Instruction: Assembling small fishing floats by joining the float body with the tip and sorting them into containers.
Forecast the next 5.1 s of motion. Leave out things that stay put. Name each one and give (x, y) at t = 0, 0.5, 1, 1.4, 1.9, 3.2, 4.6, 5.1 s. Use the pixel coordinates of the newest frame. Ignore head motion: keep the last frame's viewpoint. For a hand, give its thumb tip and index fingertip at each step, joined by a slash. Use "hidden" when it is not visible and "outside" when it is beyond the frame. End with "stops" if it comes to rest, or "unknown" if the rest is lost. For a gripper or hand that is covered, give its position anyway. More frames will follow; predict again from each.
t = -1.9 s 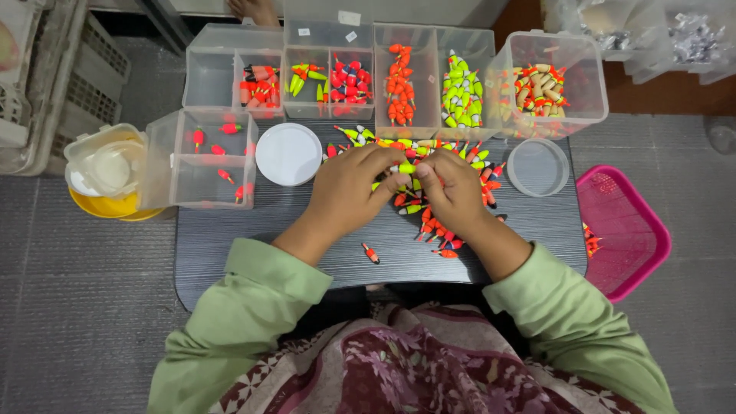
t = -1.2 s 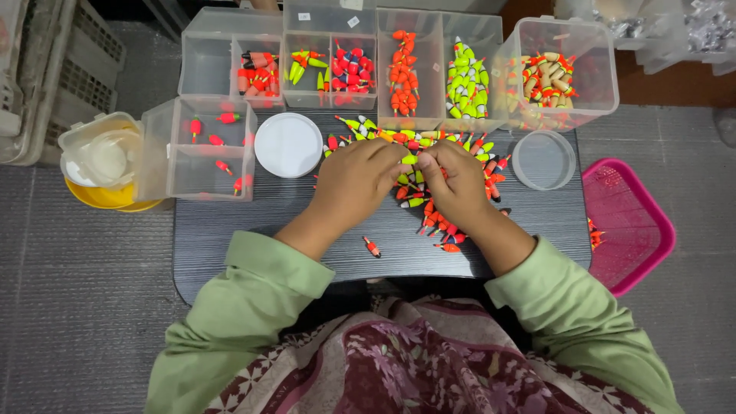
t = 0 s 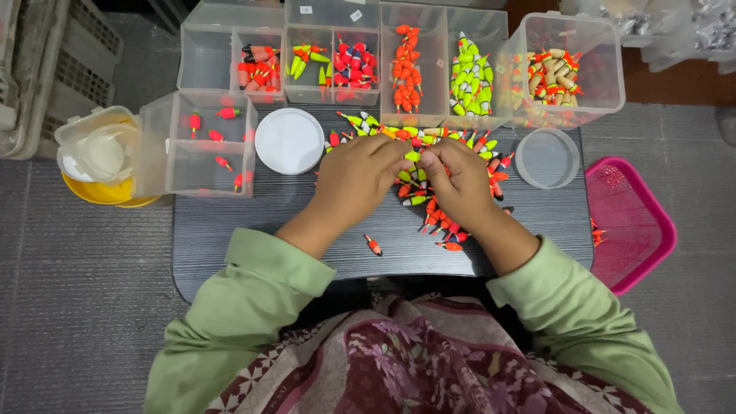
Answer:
yellow float with white end: hidden hidden (388, 168) (400, 161) (404, 158) stops
left hand: (406, 162)/(410, 147) (380, 177)/(378, 165) (382, 172)/(383, 164) (390, 163)/(389, 162) (401, 162)/(401, 151) (408, 167)/(407, 154) (409, 167)/(408, 150) (410, 164)/(413, 149)
right hand: (426, 152)/(421, 166) (439, 135)/(435, 127) (398, 173)/(398, 164) (406, 166)/(406, 165) (413, 162)/(411, 173) (425, 151)/(422, 175) stops

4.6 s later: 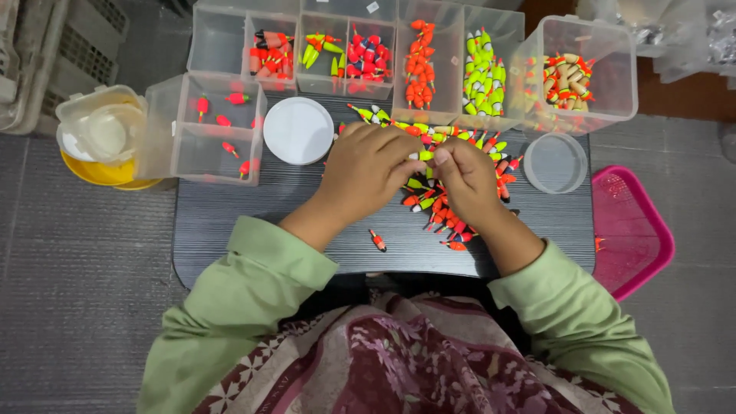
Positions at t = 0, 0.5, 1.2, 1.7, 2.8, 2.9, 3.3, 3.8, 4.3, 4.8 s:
yellow float with white end: (423, 155) (422, 155) (502, 70) hidden hidden hidden hidden hidden hidden hidden
yellow float with white end: hidden hidden (416, 182) (413, 181) (412, 172) (415, 166) (423, 157) stops
left hand: (423, 163)/(422, 146) (425, 161)/(428, 145) (408, 179)/(412, 169) (402, 185)/(406, 174) (404, 174)/(400, 169) (409, 166)/(407, 163) (419, 165)/(420, 149) (421, 161)/(414, 148) (418, 158)/(415, 146) (419, 156)/(420, 139)
right hand: (442, 149)/(433, 169) (440, 153)/(432, 173) (507, 110)/(510, 81) (419, 190)/(420, 178) (410, 176)/(417, 168) (414, 171)/(417, 160) (437, 151)/(430, 165) stops

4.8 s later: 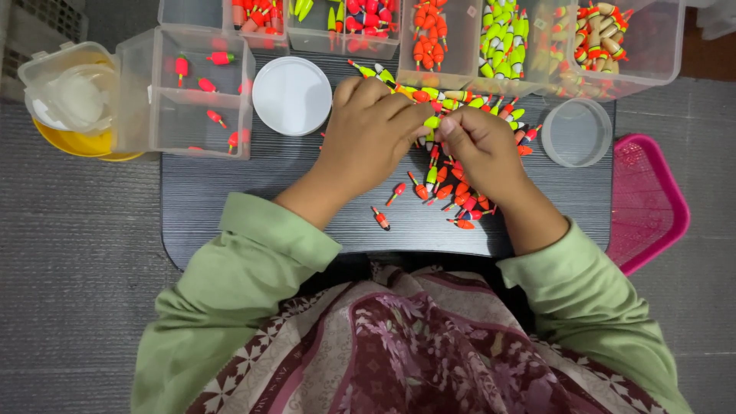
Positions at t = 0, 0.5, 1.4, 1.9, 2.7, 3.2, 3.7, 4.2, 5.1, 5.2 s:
yellow float with white end: hidden hidden (428, 121) (436, 118) (440, 119) (442, 115) (439, 117) hidden hidden hidden
left hand: (427, 127)/(428, 107) (396, 106)/(415, 83) (411, 121)/(413, 115) (421, 115)/(413, 118) (427, 119)/(424, 117) (420, 118)/(419, 115) (421, 118)/(419, 116) (415, 120)/(419, 91) (400, 120)/(407, 113) (407, 120)/(409, 117)
right hand: (444, 118)/(440, 139) (458, 118)/(456, 122) (432, 129)/(435, 116) (436, 127)/(441, 114) (452, 114)/(441, 118) (446, 117)/(445, 112) (450, 117)/(443, 121) (520, 76)/(516, 51) (444, 126)/(445, 116) (443, 127)/(444, 116)

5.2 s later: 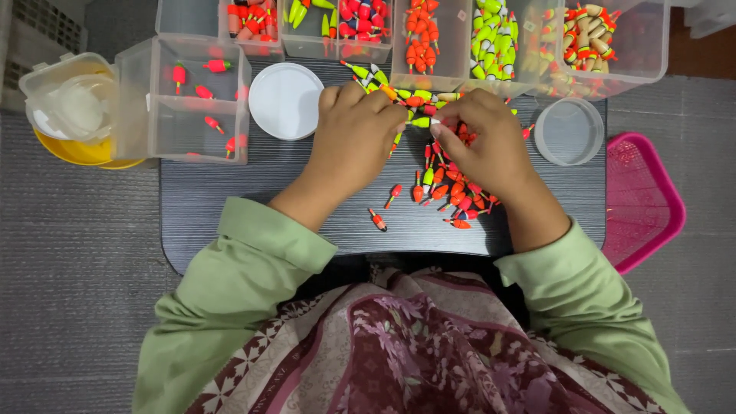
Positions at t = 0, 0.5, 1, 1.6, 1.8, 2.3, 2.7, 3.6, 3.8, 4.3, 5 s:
yellow float with white end: (423, 122) (425, 122) (423, 125) (422, 121) (423, 121) (420, 122) (423, 123) (424, 127) (449, 100) hidden hidden
yellow float with orange band: hidden hidden hidden hidden hidden hidden hidden hidden hidden (405, 138) (424, 121)
left hand: (401, 123)/(403, 120) (403, 125)/(409, 119) (409, 126)/(410, 122) (405, 123)/(407, 119) (405, 123)/(407, 120) (404, 124)/(403, 122) (410, 125)/(408, 123) (417, 127)/(412, 122) (433, 131)/(419, 91) (390, 146)/(392, 128) (397, 123)/(399, 116)
right hand: (436, 129)/(437, 118) (429, 126)/(432, 117) (433, 123)/(430, 126) (426, 126)/(429, 115) (425, 126)/(430, 114) (423, 126)/(426, 118) (429, 125)/(425, 119) (430, 124)/(426, 130) (463, 102)/(450, 121) (422, 137)/(419, 111) (424, 126)/(430, 120)

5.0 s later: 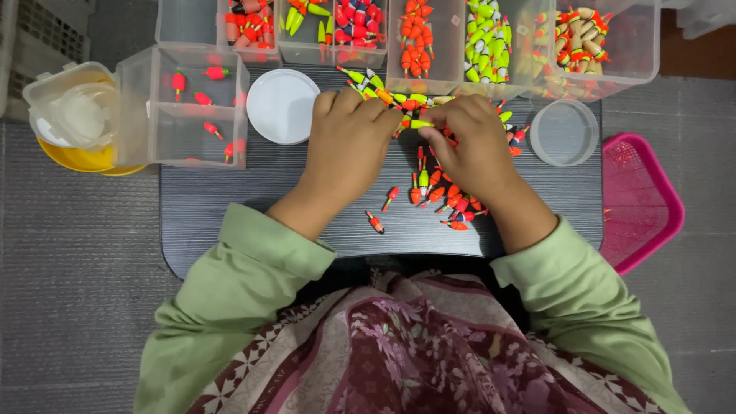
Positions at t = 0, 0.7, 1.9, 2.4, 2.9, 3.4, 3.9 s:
yellow float with orange band: (420, 124) (422, 124) (425, 123) (419, 123) (413, 131) (294, 21) hidden
left hand: (393, 127)/(395, 120) (395, 128)/(403, 119) (391, 128)/(403, 117) (396, 120)/(396, 118) (399, 129)/(395, 131) (309, 42)/(287, 17) (373, 146)/(360, 148)
right hand: (420, 130)/(426, 123) (432, 124)/(432, 121) (424, 130)/(430, 120) (421, 129)/(429, 126) (423, 132)/(427, 132) (397, 194)/(394, 172) (383, 203)/(377, 181)

